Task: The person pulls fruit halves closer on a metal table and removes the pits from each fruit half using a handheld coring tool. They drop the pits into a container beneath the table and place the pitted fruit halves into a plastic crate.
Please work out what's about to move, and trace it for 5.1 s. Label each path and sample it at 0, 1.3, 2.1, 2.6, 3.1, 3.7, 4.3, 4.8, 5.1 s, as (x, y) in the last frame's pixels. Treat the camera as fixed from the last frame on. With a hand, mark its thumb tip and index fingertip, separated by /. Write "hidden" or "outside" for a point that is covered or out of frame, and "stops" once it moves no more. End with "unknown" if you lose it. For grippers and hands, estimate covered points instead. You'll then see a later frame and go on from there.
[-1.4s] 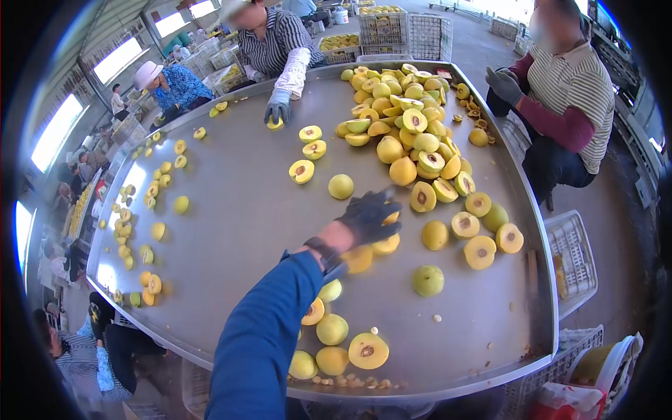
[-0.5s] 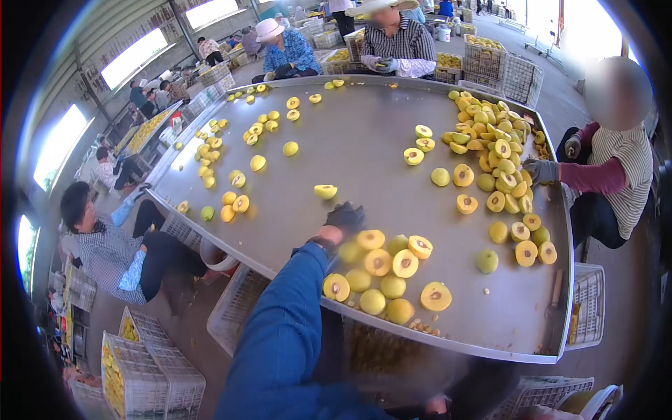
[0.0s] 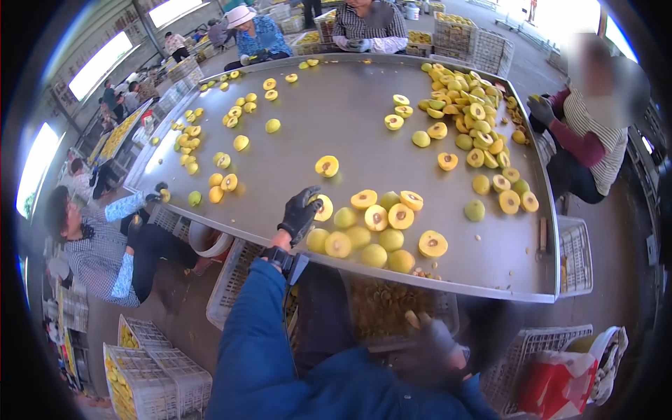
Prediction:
wooden-handled coring tool: (414, 320) (394, 317) (397, 317) (393, 330) (392, 330) (407, 321) (400, 325) (404, 294) (399, 314)
yellow peach half: (321, 207) (387, 306) (399, 306) (404, 319) (399, 311) (309, 290) hidden hidden hidden
yellow peach half: (338, 245) (338, 245) (338, 245) (338, 245) (338, 245) (338, 245) (344, 245) (381, 295) (400, 306)
left hand: (319, 203)/(317, 188) (375, 313)/(379, 299) (395, 290)/(404, 284) (406, 300)/(414, 296) (383, 280)/(411, 290) (286, 270)/(304, 265) (345, 244)/(347, 221) (388, 290)/(379, 260) (388, 293)/(394, 262)
right hand: (409, 329)/(414, 320) (396, 333)/(406, 328) (388, 339)/(392, 329) (390, 347)/(390, 341) (383, 343)/(380, 343) (405, 329)/(414, 326) (396, 333)/(406, 326) (390, 305)/(396, 297) (393, 325)/(408, 323)

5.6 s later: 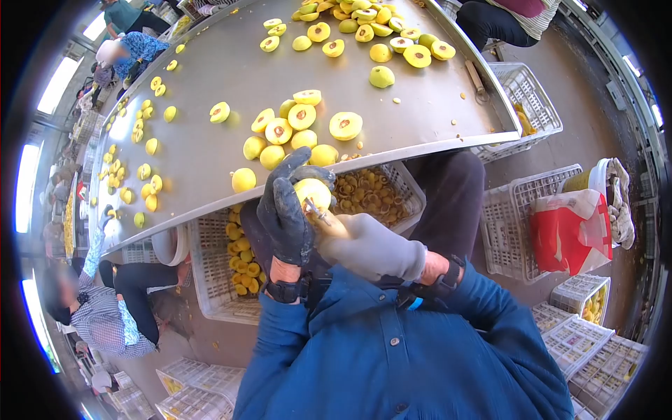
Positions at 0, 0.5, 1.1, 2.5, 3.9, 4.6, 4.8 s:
wooden-handled coring tool: (329, 223) (340, 228) (358, 215) (349, 214) (313, 210) (331, 231) (358, 203)
yellow peach half: (312, 196) (322, 197) (273, 219) hidden hidden hidden hidden
yellow peach half: (244, 181) (244, 181) (244, 181) (255, 171) (293, 195) (320, 193) (299, 179)
left hand: (292, 179)/(308, 155) (278, 169)/(326, 155) (246, 210)/(266, 192) (268, 178)/(247, 166) (288, 242)/(281, 220) (299, 188)/(325, 173) (278, 173)/(301, 161)
right hand: (325, 251)/(326, 242) (343, 254)/(343, 263) (357, 226)/(367, 220) (348, 229)/(358, 219) (317, 228)/(328, 219) (328, 256)/(327, 251) (360, 226)/(361, 226)

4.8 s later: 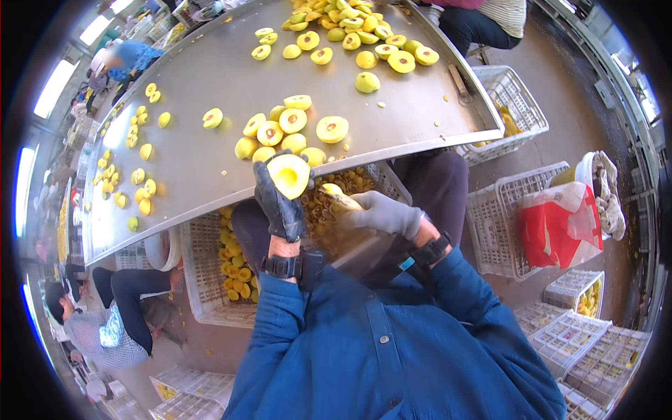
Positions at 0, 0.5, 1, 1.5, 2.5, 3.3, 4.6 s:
wooden-handled coring tool: (344, 201) (355, 207) (352, 210) (323, 155) (322, 214) (366, 209) (315, 200)
yellow peach half: (254, 125) (254, 125) (256, 119) (293, 165) (303, 190) hidden hidden
yellow peach half: (270, 133) (270, 133) (270, 133) (270, 133) (270, 133) (270, 133) (290, 189)
left hand: (268, 170)/(290, 160) (208, 198)/(194, 193) (266, 124)/(245, 110) (294, 179)/(284, 147) (264, 171)/(309, 173) (202, 217)/(207, 212) (294, 182)/(285, 162)
right hand: (347, 222)/(348, 223) (354, 217)/(360, 204) (351, 222)/(356, 208) (311, 166)/(308, 169) (321, 236)/(329, 226) (366, 218)/(375, 212) (318, 217)/(324, 203)

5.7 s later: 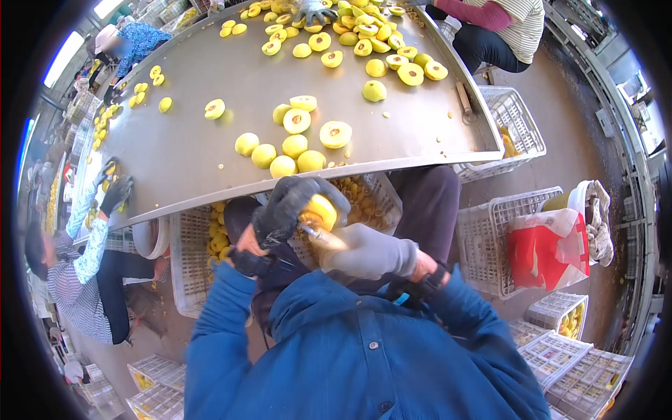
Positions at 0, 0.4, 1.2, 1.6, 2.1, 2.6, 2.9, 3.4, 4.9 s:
wooden-handled coring tool: (324, 238) (354, 213) (347, 218) (307, 191) (321, 196) (325, 222) (335, 229) (354, 215) (299, 200)
yellow peach half: (318, 213) (291, 193) hidden hidden hidden hidden hidden hidden hidden
yellow peach half: (264, 155) (264, 155) (263, 150) (274, 168) (306, 175) (333, 180) (346, 199) (292, 177) hidden
yellow peach half: (247, 144) (247, 144) (247, 144) (247, 144) (247, 144) (247, 144) (247, 144) (247, 144) (279, 183)
left hand: (316, 187)/(336, 203) (273, 182)/(289, 174) (267, 160)/(267, 137) (264, 159)/(277, 143) (295, 162)/(303, 148) (299, 164)/(335, 164) (309, 171)/(354, 185) (263, 160)/(296, 154) (254, 183)/(279, 169)
right hand: (330, 262)/(327, 261) (352, 228)/(359, 223) (345, 226)/(351, 222) (305, 212)/(317, 199) (321, 214)/(334, 206) (325, 250)/(321, 268) (327, 253)/(327, 258) (356, 228)/(365, 222) (301, 217)/(313, 207)

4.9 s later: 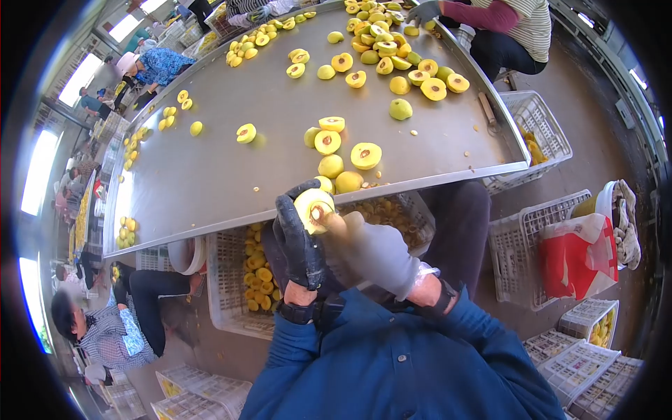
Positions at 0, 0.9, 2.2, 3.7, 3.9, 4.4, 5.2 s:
wooden-handled coring tool: (334, 224) (350, 222) (360, 227) hidden hidden (367, 217) (359, 221)
yellow peach half: (314, 210) (337, 201) (355, 202) hidden hidden hidden hidden
greenish peach half: (312, 136) (312, 136) (312, 136) (312, 136) (312, 136) (295, 146) (342, 206)
left hand: (291, 211)/(313, 196) (321, 192)/(332, 180) (317, 179)/(344, 163) (226, 196)/(218, 188) (294, 150)/(290, 133) (287, 139)/(296, 132) (320, 185)/(346, 185)
right hand: (336, 239)/(347, 230) (354, 244)/(354, 227) (363, 248)/(370, 233) (380, 248)/(387, 243) (379, 250)/(385, 242) (366, 228)/(370, 217) (362, 241)/(370, 232)

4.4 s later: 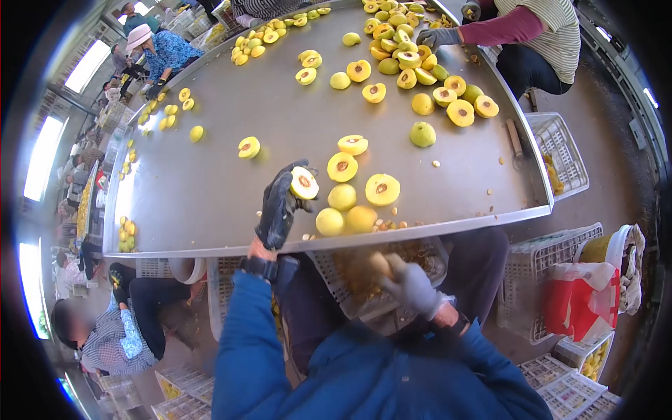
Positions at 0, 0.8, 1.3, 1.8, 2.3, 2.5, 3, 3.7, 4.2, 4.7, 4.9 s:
wooden-handled coring tool: (379, 264) (373, 286) (378, 311) (379, 330) (391, 295) (376, 295) (394, 289) (384, 262) (377, 272) (399, 282) (373, 290)
greenish peach half: (303, 183) (358, 282) (373, 300) (365, 308) (351, 273) (346, 281) hidden hidden hidden hidden hidden
yellow peach half: (330, 222) (330, 222) (330, 222) (330, 222) (330, 222) (330, 222) (330, 222) (322, 216) (334, 276) (354, 290) (359, 299)
left hand: (294, 176)/(305, 164) (334, 266)/(363, 255) (358, 288)/(384, 271) (331, 275)/(382, 294) (312, 244)/(365, 245) (303, 258)/(357, 252) (255, 256)/(243, 246) (317, 205)/(327, 196) (336, 272)/(334, 236) (347, 276)/(358, 254) (349, 281)/(357, 258)
right hand: (378, 277)/(383, 263) (375, 306)/(384, 297) (369, 328)/(368, 325) (375, 350)/(373, 357) (388, 317)/(387, 308) (372, 316)/(376, 302) (395, 300)/(402, 290) (380, 278)/(390, 268) (363, 293)/(370, 273) (388, 290)/(399, 277) (375, 304)/(384, 297)

